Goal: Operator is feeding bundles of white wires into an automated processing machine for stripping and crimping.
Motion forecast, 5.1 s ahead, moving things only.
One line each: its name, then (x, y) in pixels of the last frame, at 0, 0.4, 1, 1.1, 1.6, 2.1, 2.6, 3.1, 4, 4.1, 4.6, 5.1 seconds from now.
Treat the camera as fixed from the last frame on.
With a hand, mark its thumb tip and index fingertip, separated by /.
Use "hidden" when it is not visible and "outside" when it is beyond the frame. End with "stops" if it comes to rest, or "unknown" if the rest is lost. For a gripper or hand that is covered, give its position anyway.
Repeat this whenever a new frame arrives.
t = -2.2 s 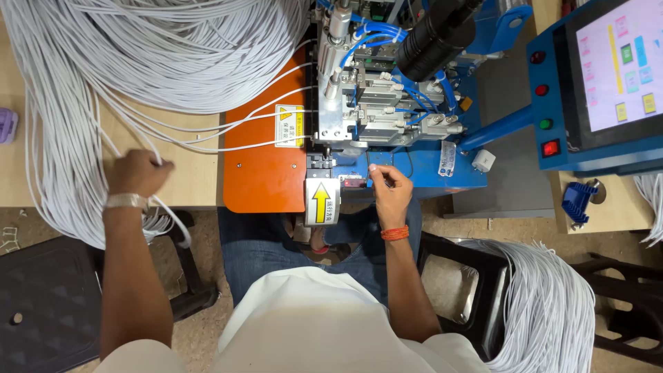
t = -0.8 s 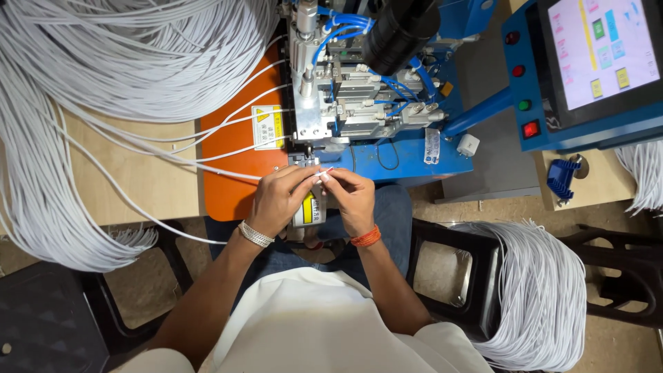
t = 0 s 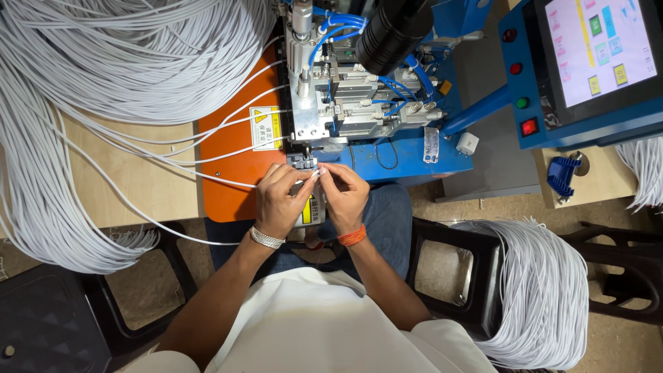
left hand: (315, 179)/(311, 174) (310, 176)/(304, 174) (311, 171)/(303, 171) (311, 174)/(303, 169) (303, 177)/(307, 164) (302, 173)/(307, 160) (284, 176)/(293, 163) stops
right hand: (323, 170)/(320, 164) (319, 166)/(315, 161) (322, 165)/(324, 163) (331, 163)/(332, 161) (322, 166)/(321, 159) (322, 163)/(320, 162) (322, 160)/(323, 155) (324, 156)/(324, 152) (323, 160)/(323, 153) (322, 159)/(324, 155) stops

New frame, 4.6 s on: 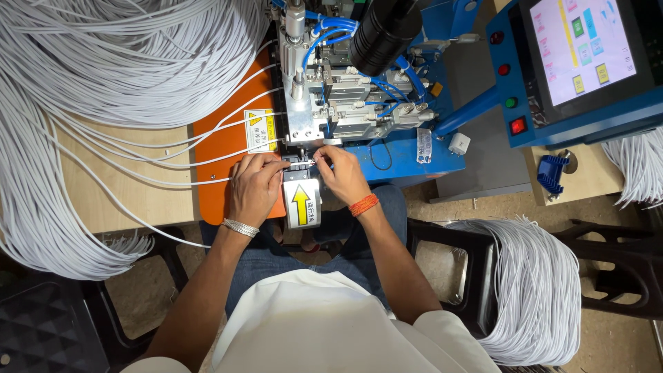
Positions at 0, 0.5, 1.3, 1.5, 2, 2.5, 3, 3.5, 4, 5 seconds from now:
white cable: (197, 183) (198, 184) (198, 183) (197, 184) (199, 181) (194, 170) stops
white cable: (118, 205) (118, 205) (118, 205) (118, 205) (118, 205) (118, 205) (129, 201) (208, 153) (219, 154) (216, 160)
left hand: (280, 174)/(286, 166) (281, 174)/(286, 166) (282, 174)/(287, 166) (281, 174)/(286, 166) (278, 172)/(283, 164) (239, 177)/(245, 176) (142, 203)/(97, 187) (229, 165)/(244, 170) (299, 188)/(296, 171) (306, 182)/(301, 176)
right hand: (317, 157)/(319, 154) (318, 156)/(320, 155) (318, 160)/(316, 158) (317, 160)/(316, 160) (318, 161)/(317, 161) (374, 166)/(369, 170) (373, 168)/(369, 172) (330, 184)/(326, 169) (312, 184)/(309, 178) (312, 173)/(306, 169)

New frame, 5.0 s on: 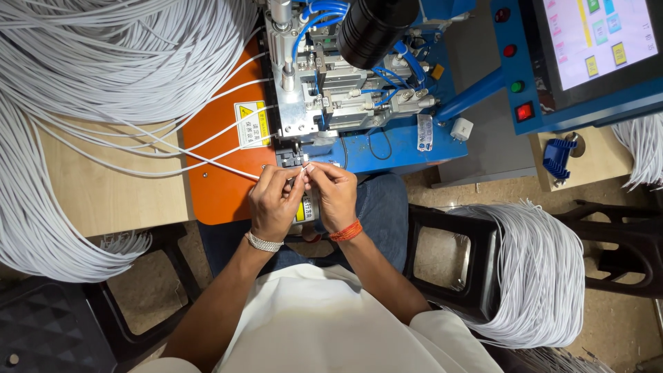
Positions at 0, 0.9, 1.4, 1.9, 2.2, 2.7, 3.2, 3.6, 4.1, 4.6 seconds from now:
white cable: (207, 161) (207, 162) (206, 167) (200, 173) (198, 172) (199, 172) (201, 172) (199, 172) (202, 172) (197, 163)
left hand: (304, 178)/(299, 172) (299, 174)/(303, 162) (298, 172)/(303, 160) (286, 168)/(297, 157) (271, 173)/(279, 163) (271, 172)/(279, 162) (272, 171)/(279, 161) (271, 172)/(277, 162) (260, 174)/(265, 175) (150, 165)/(145, 148)
right hand: (310, 167)/(304, 164) (318, 163)/(318, 155) (313, 161)/(313, 155) (312, 156)/(310, 156) (313, 153)/(314, 150) (314, 152)/(314, 149) (313, 152)/(313, 148) (314, 154)/(314, 151) (339, 154)/(338, 153) (356, 153)/(353, 156)

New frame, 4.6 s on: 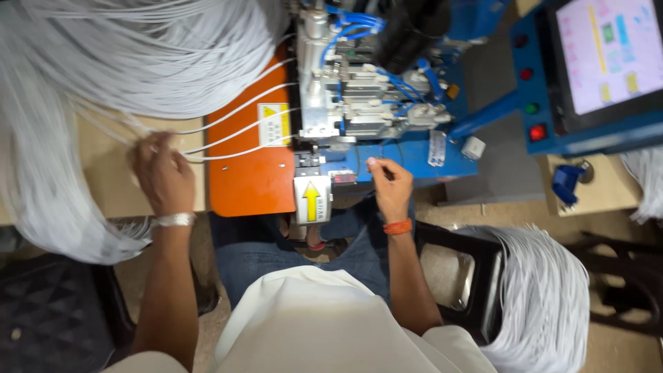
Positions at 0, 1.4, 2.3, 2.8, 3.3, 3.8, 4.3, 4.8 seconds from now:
white cable: hidden (133, 194) (226, 167) (225, 171) (228, 170) (229, 168) (227, 172) (224, 176)
left hand: (176, 154)/(173, 137) (145, 200)/(148, 214) (322, 186)/(324, 171) (324, 186)/(321, 179) (322, 175)/(317, 171) (323, 169)/(322, 161) (319, 163)/(321, 156) (318, 168)/(322, 160)
right hand: (372, 161)/(369, 163) (371, 169)/(367, 171) (327, 181)/(324, 177) (331, 174)/(327, 171) (331, 170)/(334, 167) (333, 167)/(333, 156) (331, 164)/(329, 161) (332, 162)/(329, 162)

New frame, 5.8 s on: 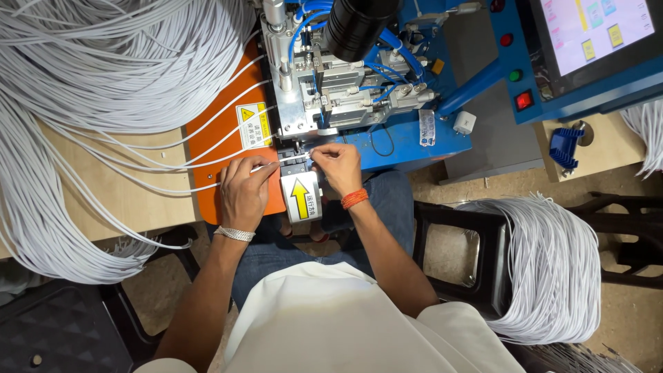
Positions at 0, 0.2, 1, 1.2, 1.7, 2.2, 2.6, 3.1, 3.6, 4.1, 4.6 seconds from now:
white cable: (195, 190) (194, 190) (199, 174) stops
white cable: (106, 214) (106, 214) (102, 211) (160, 188) (208, 196) (207, 181) (207, 169) (208, 165) (209, 163) (209, 166) (210, 172)
white cable: hidden hidden (91, 205) (153, 189) (205, 206) (171, 205) (120, 209) stops
left hand: (268, 176)/(275, 165) (261, 172)/(266, 163) (124, 210)/(91, 211) (177, 192)/(193, 195) (173, 185)/(193, 191) (185, 211)/(178, 237) (298, 182)/(302, 169) (307, 177)/(306, 168) (305, 181)/(306, 173) (303, 173)/(302, 167) (304, 169)/(300, 159)
right hand: (314, 151)/(312, 150) (318, 150)/(318, 149) (353, 150)/(349, 149) (351, 151)/(347, 150) (330, 165)/(323, 162) (296, 196)/(288, 191) (309, 181)/(306, 176) (324, 170)/(317, 166) (318, 169)/(314, 170) (317, 164)/(313, 158) (320, 160)/(323, 154)

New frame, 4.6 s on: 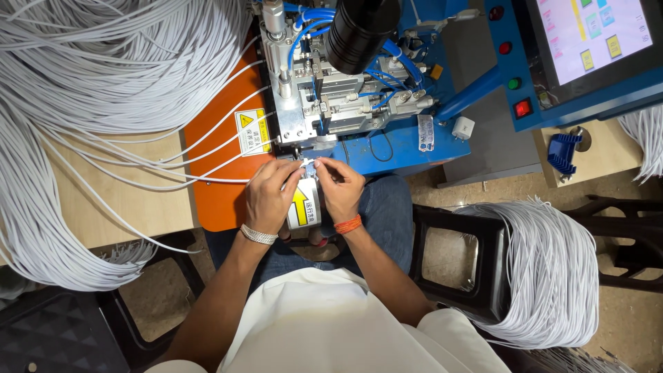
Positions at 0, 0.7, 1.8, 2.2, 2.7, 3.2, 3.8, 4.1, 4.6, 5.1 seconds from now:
left hand: (302, 173)/(298, 163) (298, 176)/(303, 163) (296, 176)/(304, 162) (293, 173)/(305, 160) (281, 175)/(290, 164) (281, 179)/(291, 163) (282, 179)/(291, 163) (282, 179)/(291, 163) (277, 175)/(284, 164) (193, 188)/(196, 180)
right hand: (318, 164)/(320, 158) (313, 165)/(311, 159) (314, 162)/(312, 159) (313, 160)/(311, 161) (312, 161)/(312, 158) (313, 155)/(314, 151) (314, 153)/(314, 149) (316, 156)/(314, 153) (315, 152)/(313, 154) (364, 159)/(361, 159)

